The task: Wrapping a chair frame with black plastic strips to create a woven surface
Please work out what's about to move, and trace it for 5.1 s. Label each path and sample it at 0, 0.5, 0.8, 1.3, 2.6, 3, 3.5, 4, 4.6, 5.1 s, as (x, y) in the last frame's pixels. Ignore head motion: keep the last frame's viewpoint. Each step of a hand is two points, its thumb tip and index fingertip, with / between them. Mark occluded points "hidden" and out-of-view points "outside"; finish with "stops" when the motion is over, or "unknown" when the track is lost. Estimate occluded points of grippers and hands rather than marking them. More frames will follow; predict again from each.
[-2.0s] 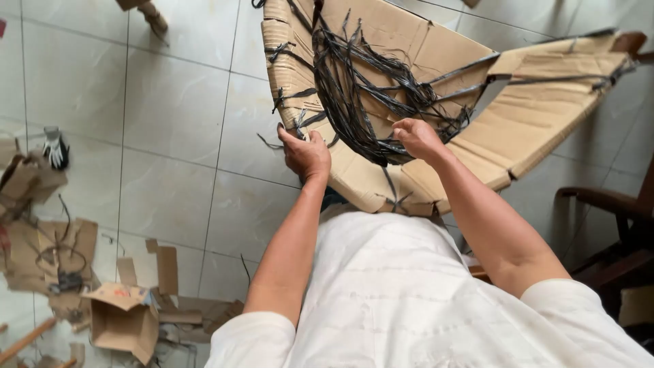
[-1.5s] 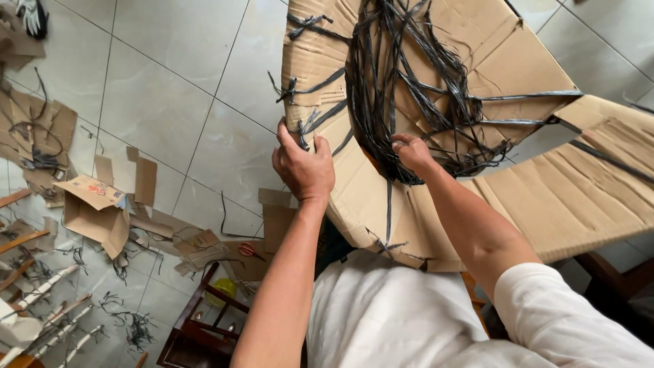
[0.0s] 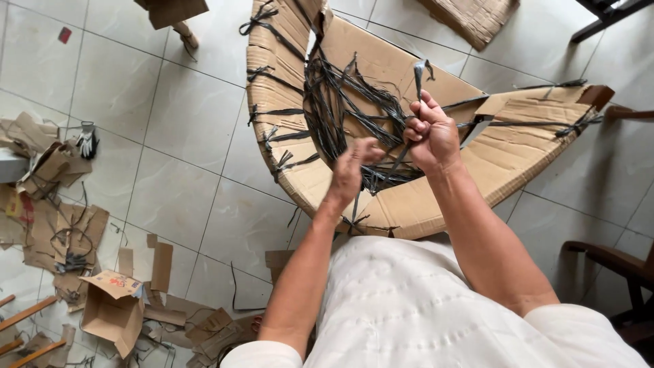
black plastic strip: (412, 133) (371, 153) (381, 159) (385, 163) (350, 165) (342, 181) (325, 183) (278, 192) (298, 180) (291, 187)
left hand: (360, 143)/(378, 140) (384, 155)/(381, 143) (326, 135)/(342, 149) (301, 161)/(313, 169) (290, 208)/(297, 209) (320, 183)/(331, 184) (302, 186)/(308, 185) (269, 192)/(277, 191) (294, 184)/(298, 183) (291, 187)/(294, 201)
right hand: (422, 103)/(423, 94) (384, 154)/(385, 166) (413, 153)/(420, 164) (454, 142)/(457, 145) (349, 160)/(352, 162) (377, 178)/(375, 177) (352, 171)/(358, 174) (344, 159)/(348, 167) (303, 196)/(309, 193) (288, 169)/(288, 163)

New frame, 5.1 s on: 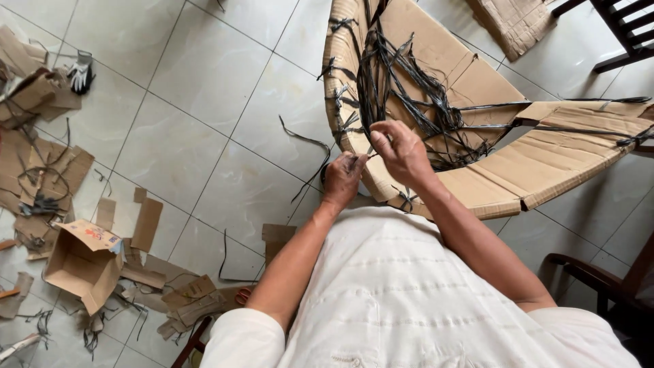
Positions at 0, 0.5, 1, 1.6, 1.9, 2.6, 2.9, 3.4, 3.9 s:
black plastic strip: (367, 154) (357, 156) (351, 156) (360, 156) (365, 155) (356, 154) (356, 151) (356, 146) (351, 157)
left hand: (363, 154)/(360, 170) (359, 152)/(360, 166) (351, 151)/(354, 167) (354, 151)/(359, 156) (355, 146)/(356, 155) (352, 140)/(350, 154) (354, 139)/(350, 151) (358, 138)/(355, 138) (346, 163)/(344, 159)
right hand: (375, 134)/(373, 129) (366, 153)/(369, 153) (354, 157)/(361, 158) (372, 143)/(371, 153) (383, 147)/(380, 155) (353, 159)/(364, 147) (356, 156)/(360, 149) (351, 160)/(357, 163) (356, 163)/(357, 167)

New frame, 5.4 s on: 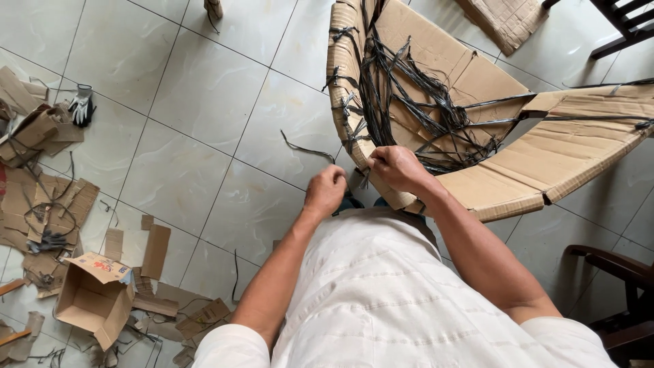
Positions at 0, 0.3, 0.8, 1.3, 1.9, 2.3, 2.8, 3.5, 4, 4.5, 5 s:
left hand: (342, 178)/(346, 176) (367, 177)/(366, 166) (360, 168)/(359, 175) (354, 172)/(358, 169) (368, 179)/(373, 171) (368, 182)/(371, 177) (379, 171)/(367, 170) (362, 164)/(363, 183) (359, 163)/(364, 158) (353, 160)/(352, 168) (358, 174)/(361, 175)

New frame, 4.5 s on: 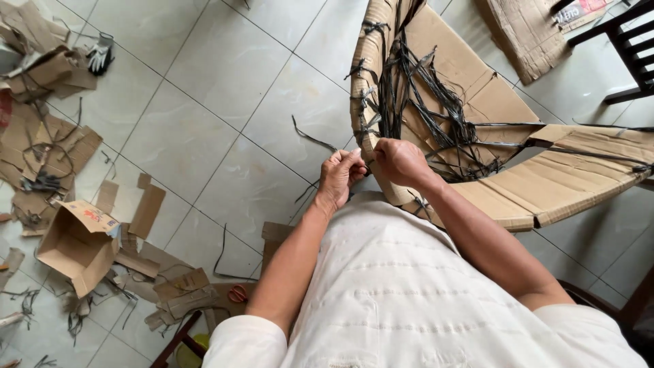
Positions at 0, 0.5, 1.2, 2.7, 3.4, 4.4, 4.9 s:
left hand: (359, 150)/(357, 158) (361, 165)/(364, 167) (363, 162)/(362, 168) (385, 158)/(384, 155) (371, 142)/(373, 149) (371, 159)/(365, 134) (365, 159)/(366, 141)
right hand: (375, 156)/(376, 157) (374, 154)/(376, 152) (396, 150)/(396, 151) (382, 149)/(377, 149) (377, 155)/(379, 153) (377, 157)/(373, 151) (372, 156)/(371, 156)

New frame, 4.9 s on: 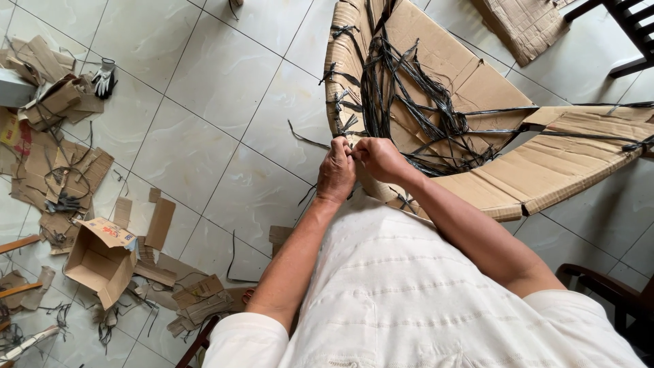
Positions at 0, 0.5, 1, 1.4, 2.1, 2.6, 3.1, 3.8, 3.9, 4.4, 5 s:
left hand: (348, 160)/(346, 142) (348, 158)/(351, 155) (354, 159)/(350, 161) (349, 165)/(346, 169) (300, 246)/(301, 237) (393, 172)/(395, 169) (412, 185)/(410, 187) (407, 170)/(403, 173) (405, 168)/(402, 170) (403, 165)/(399, 170) (399, 150)/(398, 162)
right hand: (355, 156)/(355, 156) (356, 152)/(358, 159) (355, 152)/(358, 158) (364, 152)/(364, 148) (439, 180)/(435, 171) (440, 197)/(437, 189) (438, 202)/(438, 194) (436, 184)/(430, 190) (439, 182)/(434, 188) (422, 119)/(421, 117) (423, 83)/(429, 76)

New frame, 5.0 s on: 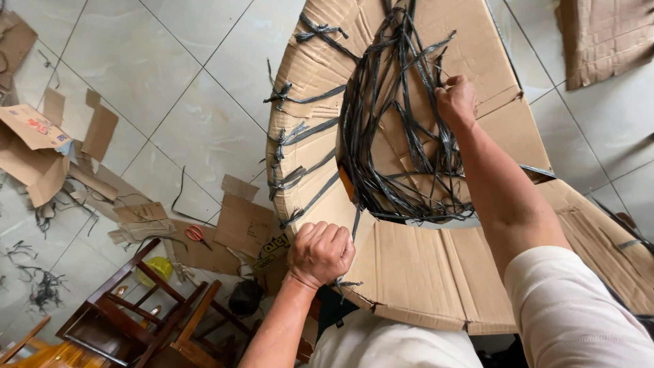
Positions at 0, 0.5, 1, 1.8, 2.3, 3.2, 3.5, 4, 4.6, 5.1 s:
black plastic strip: (437, 45) (427, 51) (464, 98) (334, 310) (328, 310) (390, 321) (395, 329) (387, 322) (387, 344) (398, 273)
left hand: (344, 233)/(338, 246) (344, 231)/(339, 240) (348, 241)/(340, 250) (360, 301)/(371, 299) (339, 349)/(347, 335) (379, 334)/(378, 332) (395, 333)/(396, 306) (387, 328)/(382, 326) (356, 319)/(364, 350) (247, 259)/(274, 276)
right hand: (434, 93)/(446, 86) (440, 59)/(432, 38) (493, 137)/(480, 91) (381, 339)/(368, 291) (346, 327)/(337, 295) (414, 325)/(405, 325) (397, 332)/(393, 339) (388, 327)/(386, 317) (395, 345)/(392, 347) (412, 263)/(412, 257)

